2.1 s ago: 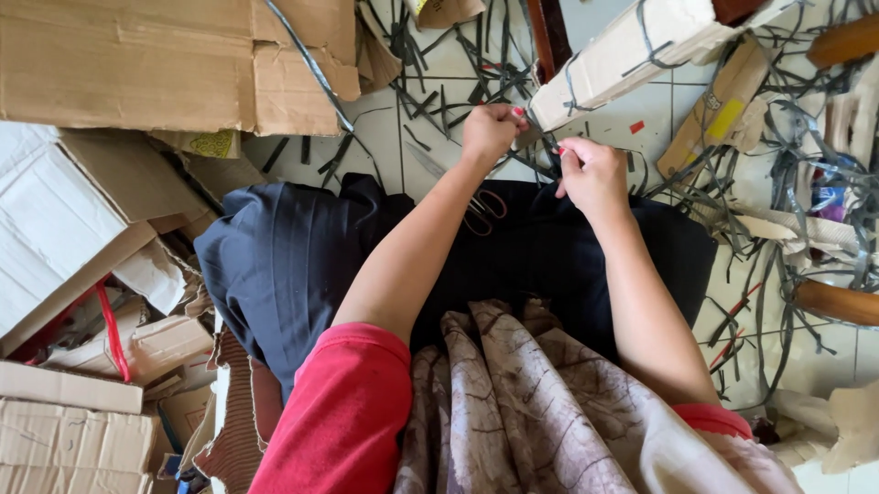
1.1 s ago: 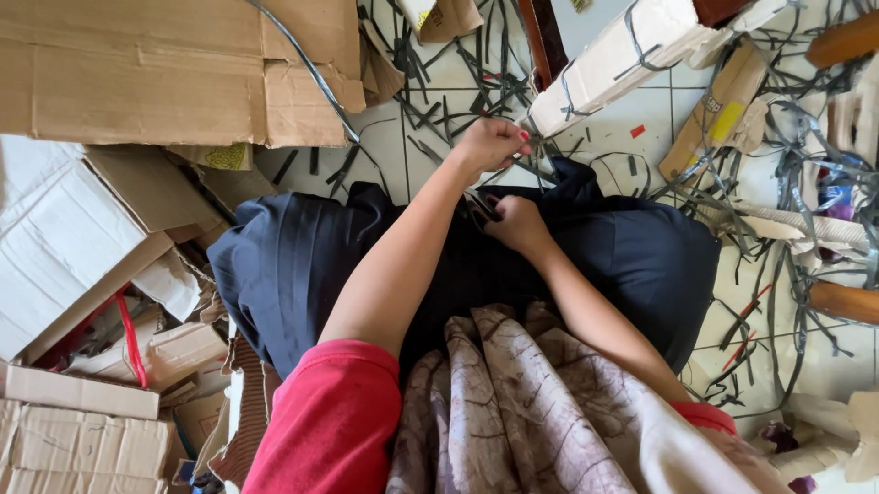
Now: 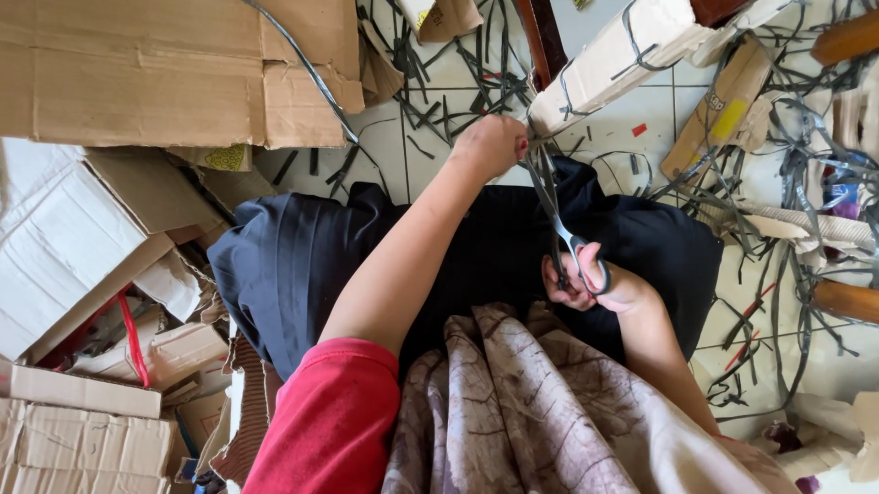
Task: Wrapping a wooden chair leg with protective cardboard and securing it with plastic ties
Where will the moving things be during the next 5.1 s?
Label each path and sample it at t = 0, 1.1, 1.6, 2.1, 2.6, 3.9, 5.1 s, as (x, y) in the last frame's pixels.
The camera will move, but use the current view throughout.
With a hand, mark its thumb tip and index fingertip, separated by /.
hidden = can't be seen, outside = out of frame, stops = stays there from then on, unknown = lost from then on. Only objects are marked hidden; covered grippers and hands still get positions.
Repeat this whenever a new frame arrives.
metal scissors with black and red handles: (558, 224) (554, 191) (522, 185) (489, 213) stops
long dark gray plastic tie: (325, 89) (325, 89) (325, 89) (325, 89) (325, 89) (288, 45) (540, 168)
short dark gray plastic tie: (532, 141) (529, 149) (515, 161) (525, 157) (536, 141) hidden hidden
left hand: (520, 146)/(519, 156) (508, 146)/(517, 159) (492, 153)/(499, 167) (499, 130)/(505, 126) (528, 143)/(530, 139) (334, 64)/(318, 39) (520, 174)/(524, 119)
right hand: (597, 235)/(551, 273) (577, 194)/(557, 240) (522, 204)/(542, 230) (545, 170)/(539, 168) (540, 149)/(545, 145) (503, 184)/(499, 181) (554, 154)/(554, 133)

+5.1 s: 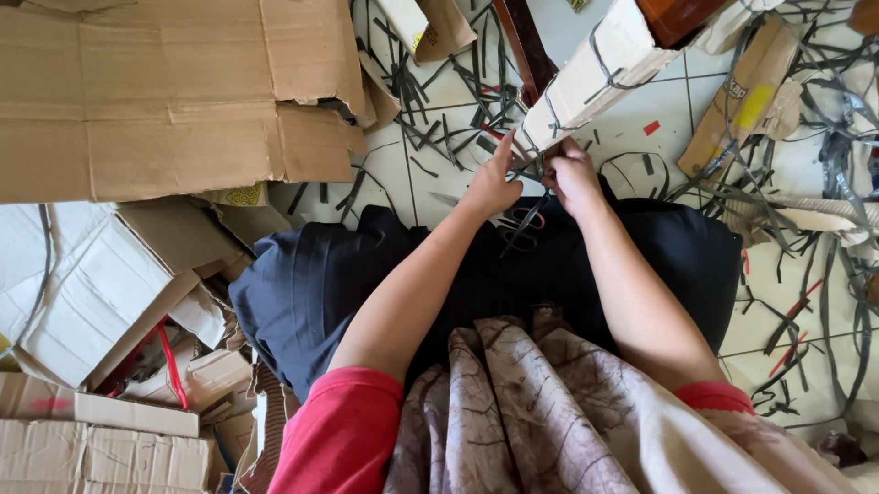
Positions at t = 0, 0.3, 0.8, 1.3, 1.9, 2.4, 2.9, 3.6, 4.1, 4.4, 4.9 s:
long dark gray plastic tie: (536, 176) (529, 167) (508, 157) (487, 147) (516, 170) (525, 171) (532, 166) (521, 164) (521, 164) (516, 172) (518, 173)
left hand: (513, 185)/(511, 130) (502, 144)/(514, 122) (493, 122)/(495, 128) (471, 121)/(479, 128) (498, 166)/(490, 167) (519, 174)/(515, 182) (521, 177)/(526, 171) (515, 167)/(512, 163) (505, 159)/(501, 158) (516, 187)/(507, 182) (494, 173)/(499, 173)
right hand: (546, 161)/(543, 141) (562, 117)/(546, 122) (546, 84)/(534, 92) (535, 103)/(530, 110) (531, 177)/(527, 181) (527, 192)/(526, 197) (522, 178)/(525, 184) (536, 172)/(522, 172) (530, 182)/(516, 176) (529, 182)/(518, 178) (541, 180)/(531, 171)

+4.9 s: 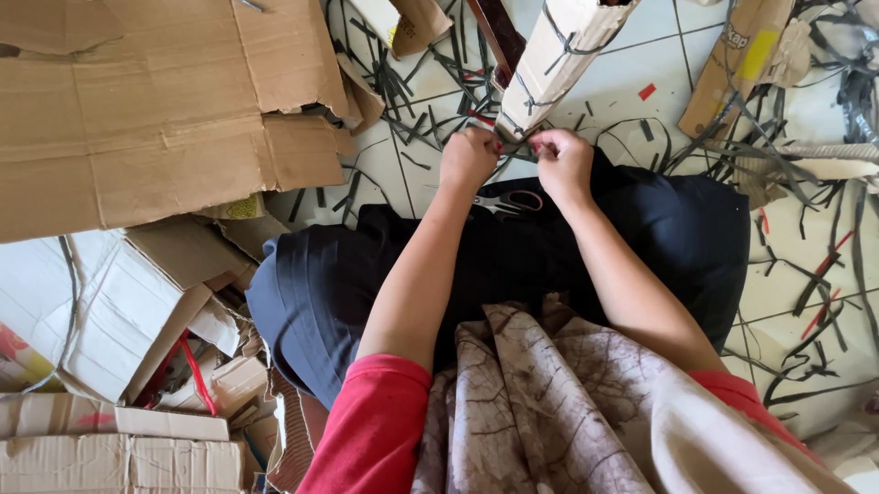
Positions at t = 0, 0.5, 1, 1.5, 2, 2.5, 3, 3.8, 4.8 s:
left hand: (492, 148)/(498, 147) (496, 159)/(508, 163) (486, 158)/(499, 155) (498, 160)/(505, 165) (477, 146)/(480, 137) (501, 151)/(500, 165) (466, 135)/(475, 124) (512, 160)/(506, 158) (490, 156)/(497, 151)
right hand: (539, 150)/(527, 142) (523, 158)/(510, 167) (541, 144)/(524, 152) (538, 153)/(531, 168) (537, 142)/(526, 161) (533, 160)/(531, 167) (524, 163)/(522, 165) (527, 160)/(523, 159) (527, 159)/(537, 171)

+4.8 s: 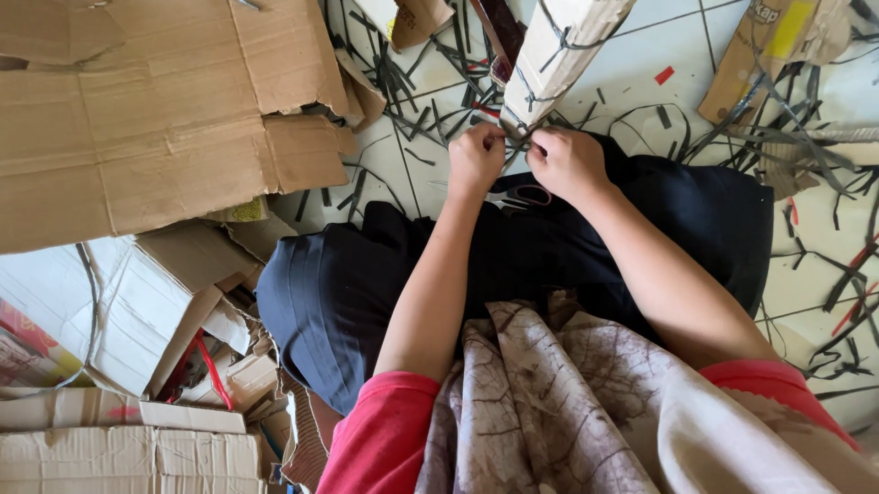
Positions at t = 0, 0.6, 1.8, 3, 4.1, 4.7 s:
left hand: (497, 145)/(505, 139) (506, 149)/(513, 149) (515, 147)/(496, 129) (508, 143)/(484, 119) (516, 133)/(506, 130) (514, 136)/(501, 129)
right hand: (536, 147)/(547, 160) (548, 140)/(553, 151) (519, 145)/(525, 156) (525, 134)/(518, 133) (524, 140)/(519, 141) (521, 145)/(520, 143)

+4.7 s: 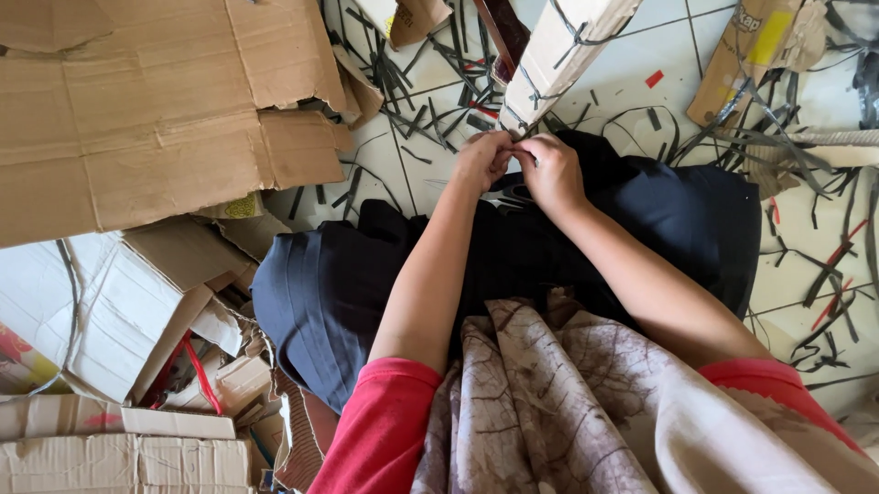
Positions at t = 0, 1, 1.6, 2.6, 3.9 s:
left hand: (509, 142)/(496, 134) (510, 146)/(498, 139) (505, 153)/(491, 138) (512, 157)/(510, 148) (504, 129)/(513, 140)

